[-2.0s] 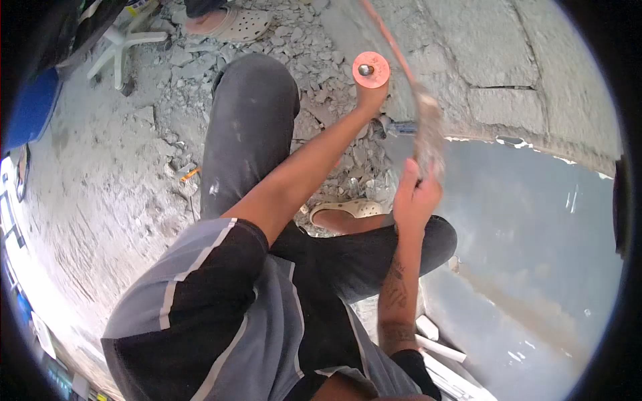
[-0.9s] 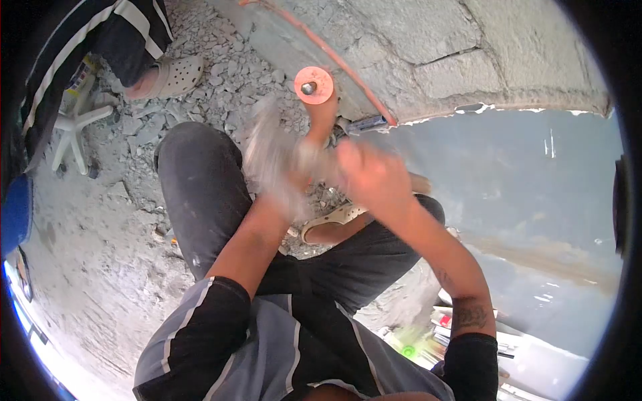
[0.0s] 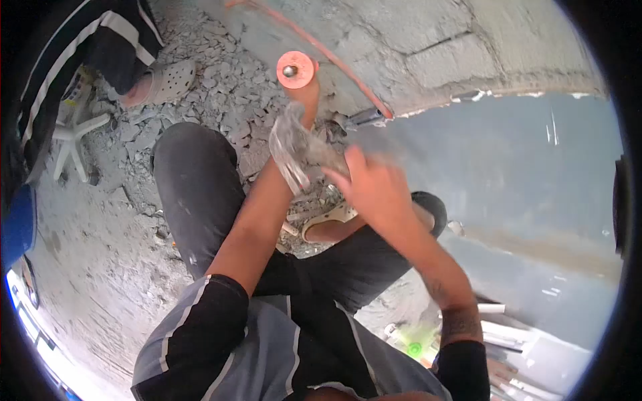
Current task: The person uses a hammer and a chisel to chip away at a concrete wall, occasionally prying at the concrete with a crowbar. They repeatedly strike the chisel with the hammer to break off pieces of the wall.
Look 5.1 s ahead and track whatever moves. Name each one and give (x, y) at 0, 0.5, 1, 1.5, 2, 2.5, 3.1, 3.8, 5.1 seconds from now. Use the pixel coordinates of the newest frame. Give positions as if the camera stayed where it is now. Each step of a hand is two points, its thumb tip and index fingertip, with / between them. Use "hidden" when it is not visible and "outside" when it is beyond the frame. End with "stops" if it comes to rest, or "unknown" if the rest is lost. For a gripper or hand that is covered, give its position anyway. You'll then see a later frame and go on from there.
claw hammer with wooden handle: (329, 160) (333, 172) (288, 147) (262, 151) (256, 126) (279, 114) (364, 143) (253, 139) (243, 152)
chisel with orange hand guard: (296, 71) (280, 73) (270, 84) (286, 82) (290, 81) (267, 83) (262, 74) (268, 71) (270, 76)
left hand: (313, 62)/(310, 60) (293, 57)/(287, 57) (283, 73)/(278, 73) (291, 72)/(288, 70) (298, 83)/(298, 81) (283, 72)/(288, 71) (269, 59)/(270, 62) (278, 60)/(275, 64) (281, 63)/(281, 66)
right hand: (329, 170)/(358, 163) (328, 184)/(356, 177) (283, 164)/(309, 150) (267, 164)/(284, 142) (270, 142)/(291, 124) (290, 135)/(309, 124) (350, 159)/(366, 158) (264, 153)/(261, 127) (246, 147)/(265, 128)

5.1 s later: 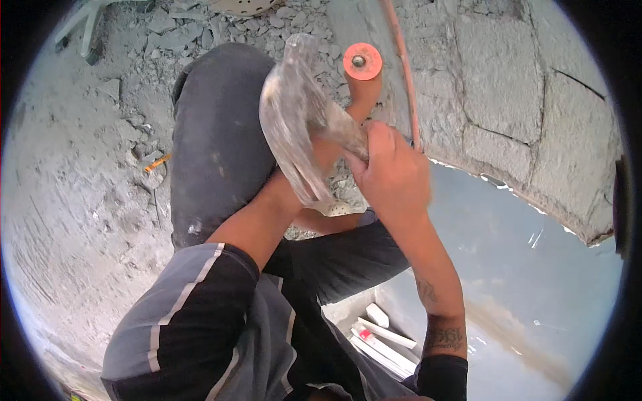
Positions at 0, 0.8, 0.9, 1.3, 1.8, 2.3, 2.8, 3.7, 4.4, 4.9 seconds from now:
claw hammer with wooden handle: (341, 130) (370, 91) (380, 100) (466, 178) (471, 206) (469, 200) (470, 200) (473, 261) (479, 259) (481, 227)
chisel with orange hand guard: (362, 62) (366, 62) (365, 55) (360, 50) (406, 88) (378, 102) (391, 170) (383, 237) (371, 198) (499, 109)
left hand: (381, 59)/(378, 61) (376, 61)/(374, 64) (366, 52)/(365, 54) (377, 48)/(376, 53) (417, 93)/(408, 89) (379, 110)/(379, 103) (394, 180)/(394, 168) (394, 245)/(382, 240) (391, 200)/(374, 199) (510, 120)/(504, 118)
right hand: (350, 129)/(379, 126) (366, 106)/(389, 104) (377, 117)/(399, 113) (454, 171)/(453, 180) (475, 197)/(461, 199) (468, 203)/(455, 205) (469, 199)/(457, 202) (487, 255)/(473, 252) (488, 255)/(474, 253) (487, 220)/(471, 222)

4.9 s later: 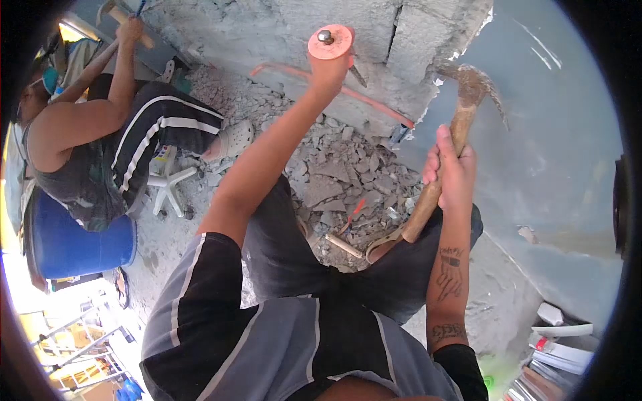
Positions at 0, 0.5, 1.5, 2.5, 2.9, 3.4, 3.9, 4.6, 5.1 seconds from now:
claw hammer with wooden handle: (456, 135) (415, 121) (468, 136) (444, 161) (449, 194) (413, 133) (405, 124) (403, 127) (418, 130)
chisel with orange hand guard: (332, 45) (364, 59) (381, 67) (393, 92) (394, 91) (387, 79) (389, 75) stops
left hand: (350, 32)/(351, 37) (382, 57)/(376, 47) (391, 67)/(383, 60) (401, 96)/(393, 87) (401, 96)/(394, 88) (392, 81)/(386, 72) (391, 73)/(383, 64) (398, 78)/(391, 69) (394, 77)/(386, 62)
right hand: (444, 123)/(441, 144) (407, 127)/(405, 134) (429, 118)/(421, 121) (415, 153)/(418, 163) (419, 163)/(406, 159) (393, 135)/(397, 153) (403, 127)/(410, 133) (411, 112)/(411, 134) (418, 109)/(414, 141)

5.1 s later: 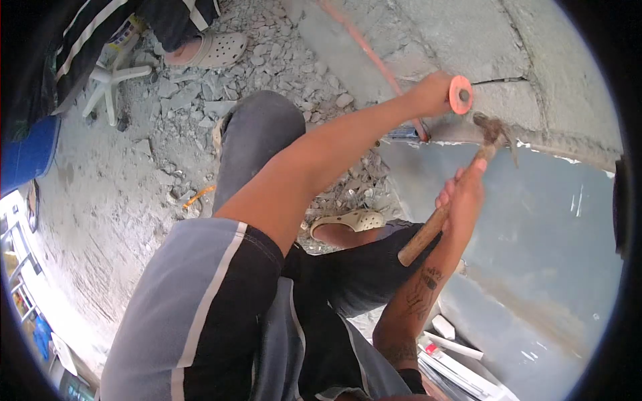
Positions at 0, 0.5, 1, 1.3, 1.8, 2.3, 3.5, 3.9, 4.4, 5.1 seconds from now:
claw hammer with wooden handle: (469, 175) (464, 211) (492, 190) (459, 218) (416, 201) (446, 229) (499, 212) (543, 151) (550, 146) (519, 109)
chisel with orange hand guard: (458, 95) (404, 25) (408, 31) (464, 122) (425, 157) (441, 140) (388, 16) (402, 27) (438, 52) (443, 57)
left hand: (459, 103)/(462, 87) (422, 26)/(418, 22) (427, 36)/(425, 35) (469, 126)/(472, 108) (440, 161)/(444, 149) (451, 148)/(453, 135) (406, 13)/(402, 17) (419, 27)/(415, 26) (448, 55)/(442, 44) (452, 59)/(444, 50)
right hand: (482, 162)/(458, 180) (481, 207)/(451, 211) (506, 191)/(469, 185) (478, 231)/(444, 199) (434, 215)/(403, 198) (457, 239)/(423, 228) (507, 209)/(492, 191) (543, 149)/(525, 131) (517, 124)/(508, 124) (514, 95)/(503, 114)

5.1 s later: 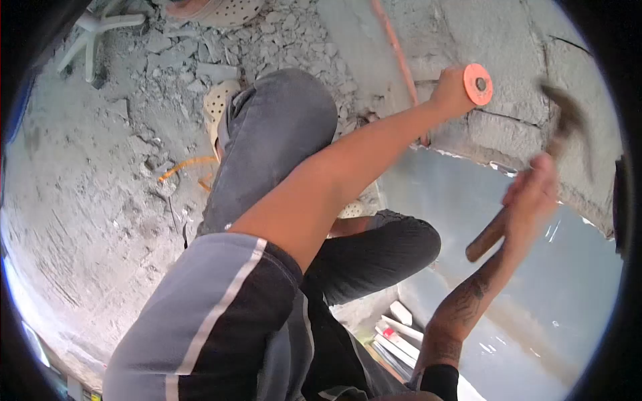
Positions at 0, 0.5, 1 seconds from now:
claw hammer with wooden handle: (540, 165) (502, 181) (468, 201)
chisel with orange hand guard: (476, 85) (473, 93) (466, 111)
left hand: (484, 91)/(480, 80) (476, 95)/(472, 84) (470, 120)/(472, 106)
right hand: (542, 157)/(524, 162) (492, 157)/(487, 160) (476, 194)/(457, 197)

